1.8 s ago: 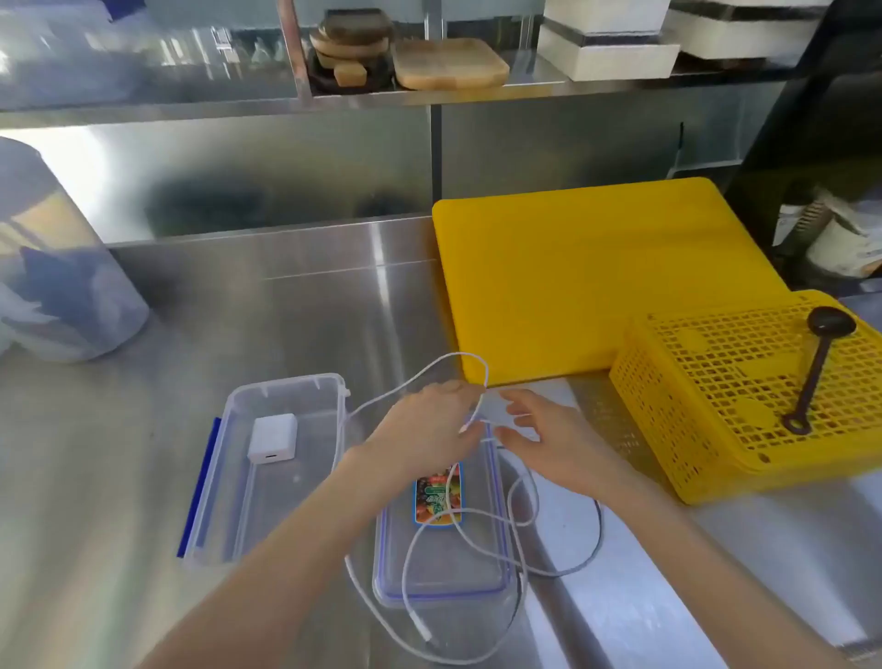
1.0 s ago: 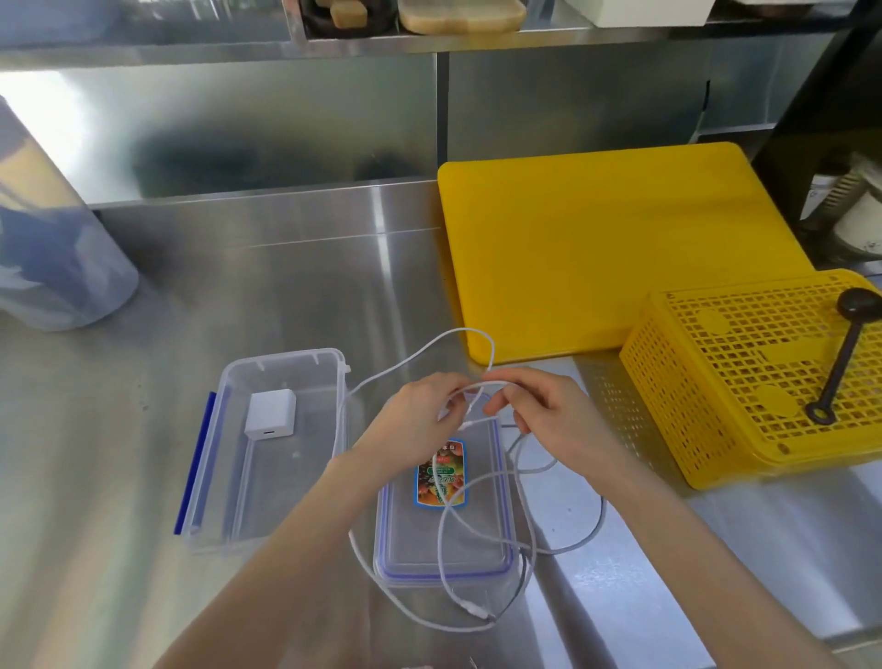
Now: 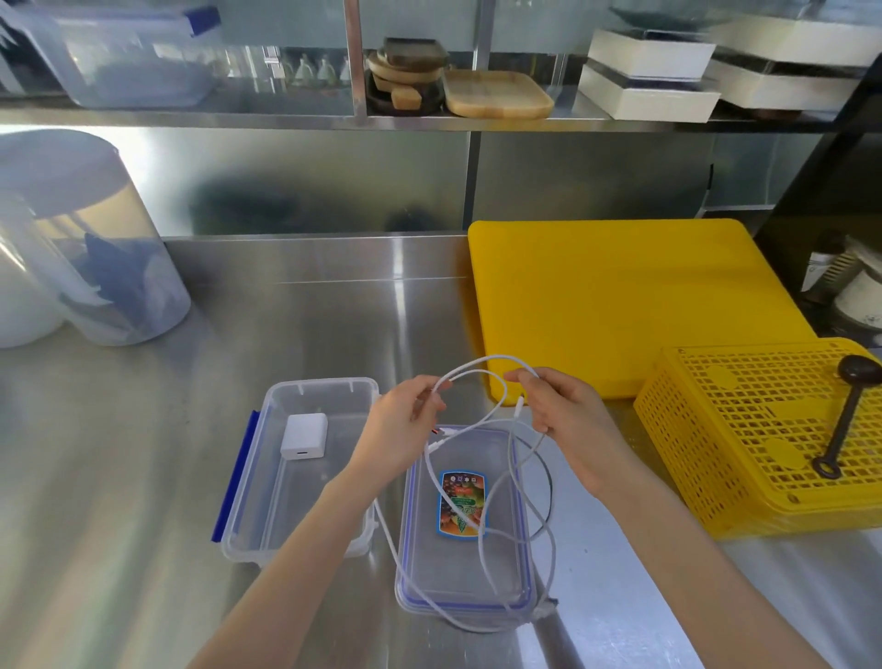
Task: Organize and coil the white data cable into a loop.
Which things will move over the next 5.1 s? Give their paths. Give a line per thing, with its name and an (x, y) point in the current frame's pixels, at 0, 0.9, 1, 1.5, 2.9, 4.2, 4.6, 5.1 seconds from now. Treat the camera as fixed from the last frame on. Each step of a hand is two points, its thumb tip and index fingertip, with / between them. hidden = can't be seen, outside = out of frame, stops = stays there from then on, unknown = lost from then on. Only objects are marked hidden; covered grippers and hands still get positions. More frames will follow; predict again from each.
white data cable: (482, 435) (496, 380) (510, 375) (461, 375) (466, 406) (415, 341) (401, 334) (451, 372)
left hand: (432, 386)/(448, 378) (475, 424)/(470, 440) (455, 425)/(456, 455) (394, 328)/(420, 327) (433, 333)/(423, 374) (370, 290)/(402, 285) (420, 330)/(445, 362) (435, 331)/(412, 386)
right hand: (520, 369)/(498, 374) (534, 283)/(510, 269) (557, 265)/(535, 247) (514, 360)/(499, 358) (464, 330)/(473, 347) (450, 390)/(445, 399) (422, 395)/(414, 407) (438, 354)/(430, 346)

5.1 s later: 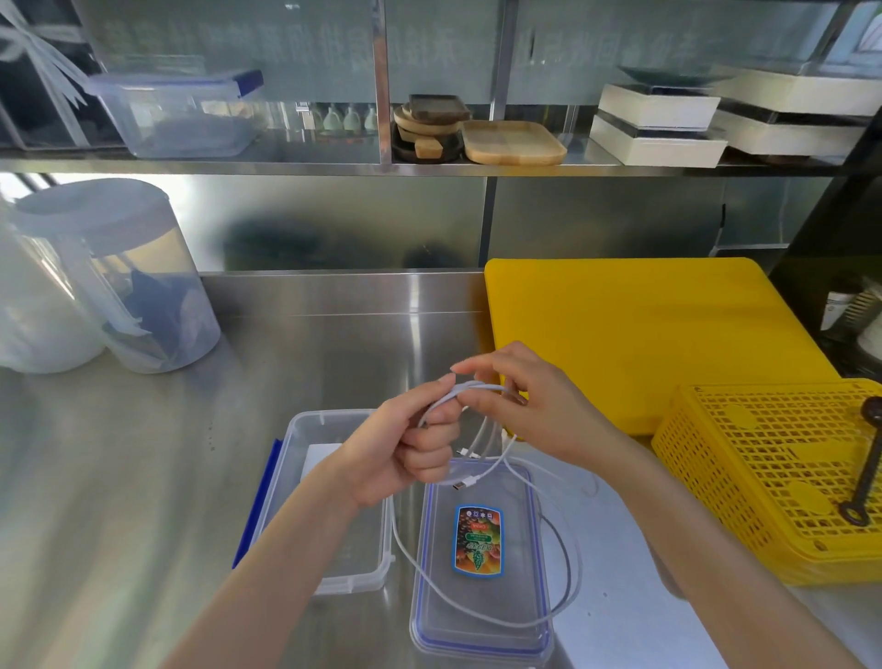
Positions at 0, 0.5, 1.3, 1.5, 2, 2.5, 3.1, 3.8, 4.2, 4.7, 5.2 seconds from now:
white data cable: (471, 407) (470, 410) (469, 390) (432, 345) (439, 351) (481, 376) (475, 369) (476, 371) (444, 355) (368, 303) (375, 314)
left hand: (456, 367)/(434, 419) (431, 363)/(433, 399) (404, 340)/(413, 372) (361, 302)/(370, 331) (372, 315)/(380, 344) (419, 339)/(424, 372) (407, 342)/(419, 373) (404, 336)/(423, 367) (374, 321)/(393, 347) (293, 249)/(312, 270) (328, 294)/(336, 292)
right hand: (457, 389)/(450, 381) (495, 376)/(479, 374) (509, 391)/(504, 400) (524, 423)/(528, 434) (569, 395)/(561, 386) (554, 343)/(538, 347) (454, 389)/(437, 385) (441, 405)/(442, 399) (455, 436)/(430, 421) (514, 473)/(490, 465) (490, 467)/(469, 442)

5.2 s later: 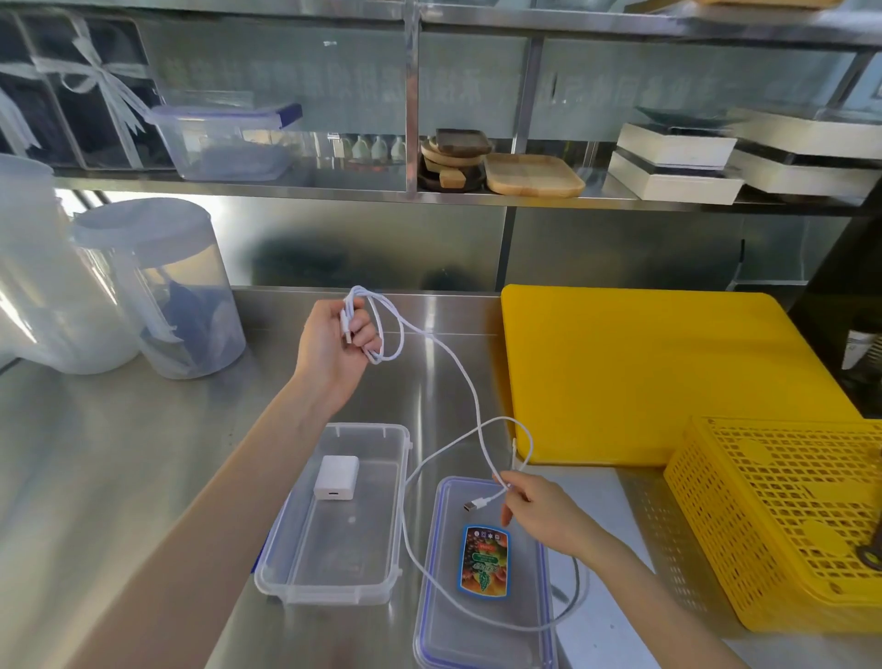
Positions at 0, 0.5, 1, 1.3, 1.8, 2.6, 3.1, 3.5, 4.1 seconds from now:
white data cable: (395, 331) (437, 356) (453, 364) (449, 359) (463, 372) (483, 386) (477, 407) (413, 363) (403, 353)
left hand: (354, 311)/(362, 309) (383, 325)/(375, 362) (396, 321)/(403, 349) (387, 316)/(393, 344) (404, 328)/(408, 358) (431, 363)/(459, 382) (452, 362)/(457, 393) (356, 328)/(373, 347) (344, 317)/(358, 342)
right hand: (500, 486)/(480, 461) (472, 472)/(443, 461) (480, 444)/(465, 458) (473, 460)/(457, 439) (478, 447)/(461, 439) (519, 376)/(487, 393) (504, 388)/(480, 401) (556, 405)/(544, 414) (517, 418)/(483, 445)

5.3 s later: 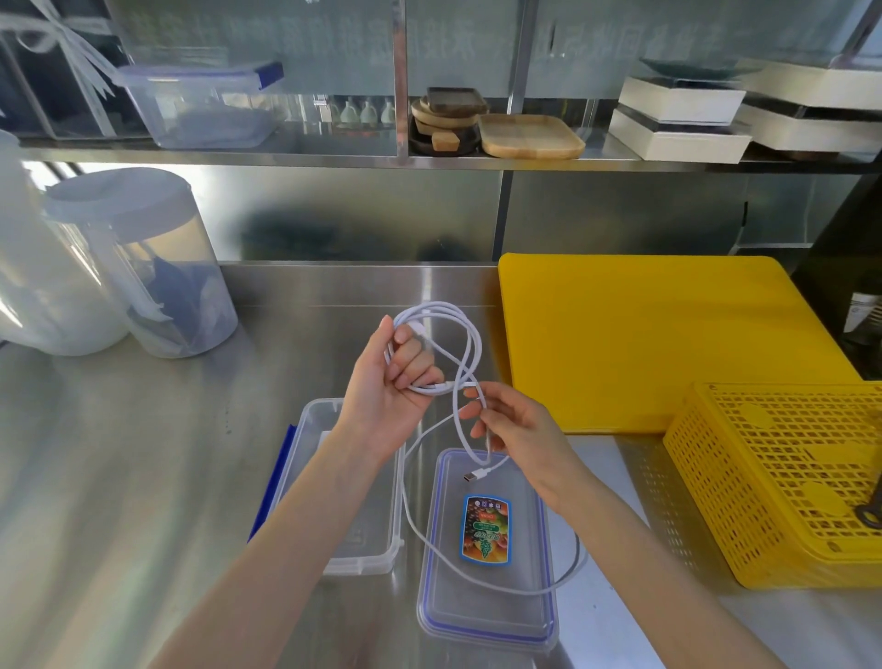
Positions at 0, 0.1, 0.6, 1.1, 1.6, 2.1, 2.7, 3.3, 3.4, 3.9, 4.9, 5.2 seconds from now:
white data cable: (452, 361) (453, 359) (462, 364) (473, 384) (482, 382) (478, 386) (464, 416) (472, 415) (471, 413) (476, 411) (472, 406) (464, 384)
left hand: (390, 317)/(402, 344) (389, 314)/(403, 343) (406, 312)/(424, 338) (442, 366)/(462, 354) (395, 306)/(426, 335) (283, 251)/(318, 276) (395, 322)/(414, 336) (462, 368)/(480, 437) (462, 370)/(479, 434) (465, 366)/(477, 432) (443, 368)/(460, 389) (426, 351)/(441, 370)
right hand: (482, 409)/(461, 391) (482, 411)/(464, 396) (476, 408)/(454, 397) (480, 384)/(464, 412) (505, 389)/(483, 404) (502, 404)/(485, 416) (489, 405)/(463, 404) (491, 385)/(494, 377) (490, 385)/(498, 382) (474, 390)/(470, 385) (521, 357)/(513, 361) (465, 406)/(471, 377)

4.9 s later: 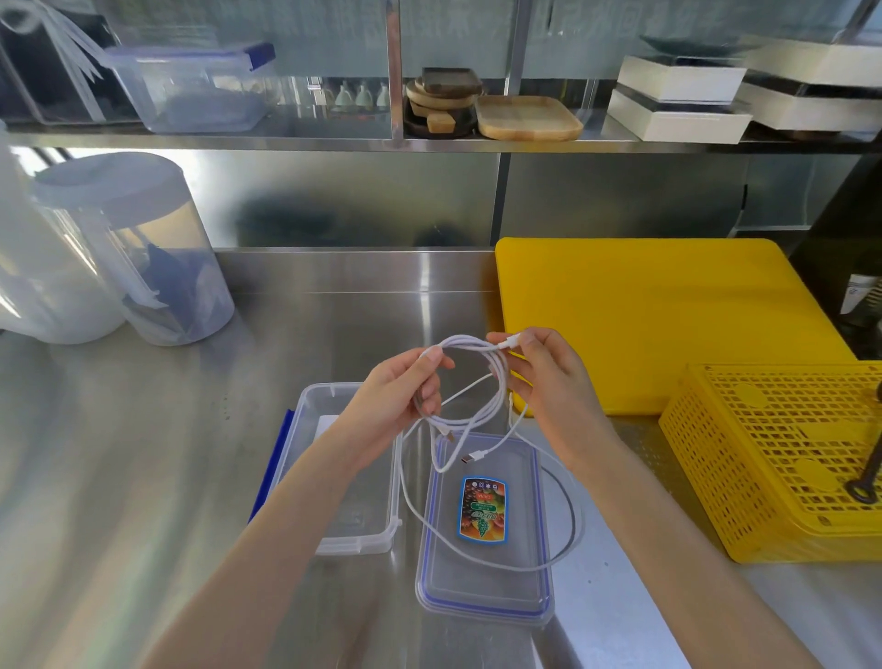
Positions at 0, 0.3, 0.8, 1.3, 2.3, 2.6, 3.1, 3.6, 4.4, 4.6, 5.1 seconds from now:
white data cable: (466, 386) (457, 365) (447, 356) (463, 344) (490, 350) (459, 366) (485, 409) (470, 419) (457, 387) (451, 387) (460, 404)
left hand: (437, 350)/(454, 370) (420, 333)/(435, 351) (416, 322)/(432, 342) (457, 369)/(471, 353) (454, 368)/(474, 371) (417, 362)/(439, 377) (455, 373)/(470, 392) (456, 372)/(469, 381) (425, 340)/(431, 374) (427, 337)/(435, 368) (443, 354)/(446, 383)
right hand: (514, 337)/(506, 341) (459, 386)/(465, 358) (445, 400)/(441, 387) (472, 369)/(459, 369) (474, 373)/(462, 382) (497, 377)/(481, 394) (480, 352)/(479, 353) (504, 328)/(499, 330) (535, 312)/(526, 308) (469, 383)/(473, 349) (478, 386)/(463, 386)

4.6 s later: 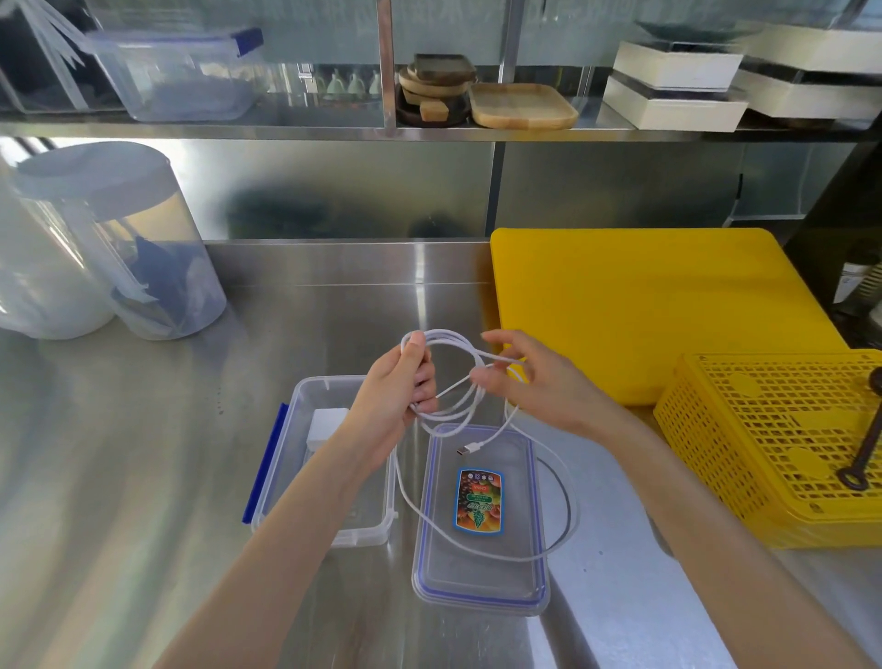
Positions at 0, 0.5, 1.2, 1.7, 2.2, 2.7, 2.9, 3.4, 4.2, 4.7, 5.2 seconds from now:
white data cable: (448, 379) (457, 396) (421, 370) (456, 379) (455, 359) (422, 352) (394, 347) (420, 340) (454, 348) (467, 351) (457, 347)
left hand: (423, 329)/(431, 360) (439, 346)/(443, 375) (389, 317)/(398, 348) (418, 325)/(430, 360) (406, 314)/(425, 348) (370, 313)/(393, 340) (335, 306)/(364, 327) (370, 333)/(391, 350) (422, 352)/(453, 379) (435, 354)/(456, 382) (425, 342)/(447, 369)
right hand: (465, 374)/(470, 340) (475, 377)/(460, 378) (520, 349)/(506, 337) (506, 349)/(484, 349) (472, 342)/(427, 349) (455, 386)/(432, 381) (457, 403)/(428, 409) (468, 375)/(446, 378) (486, 353)/(479, 352) (505, 343)/(456, 350) (442, 383)/(444, 368)

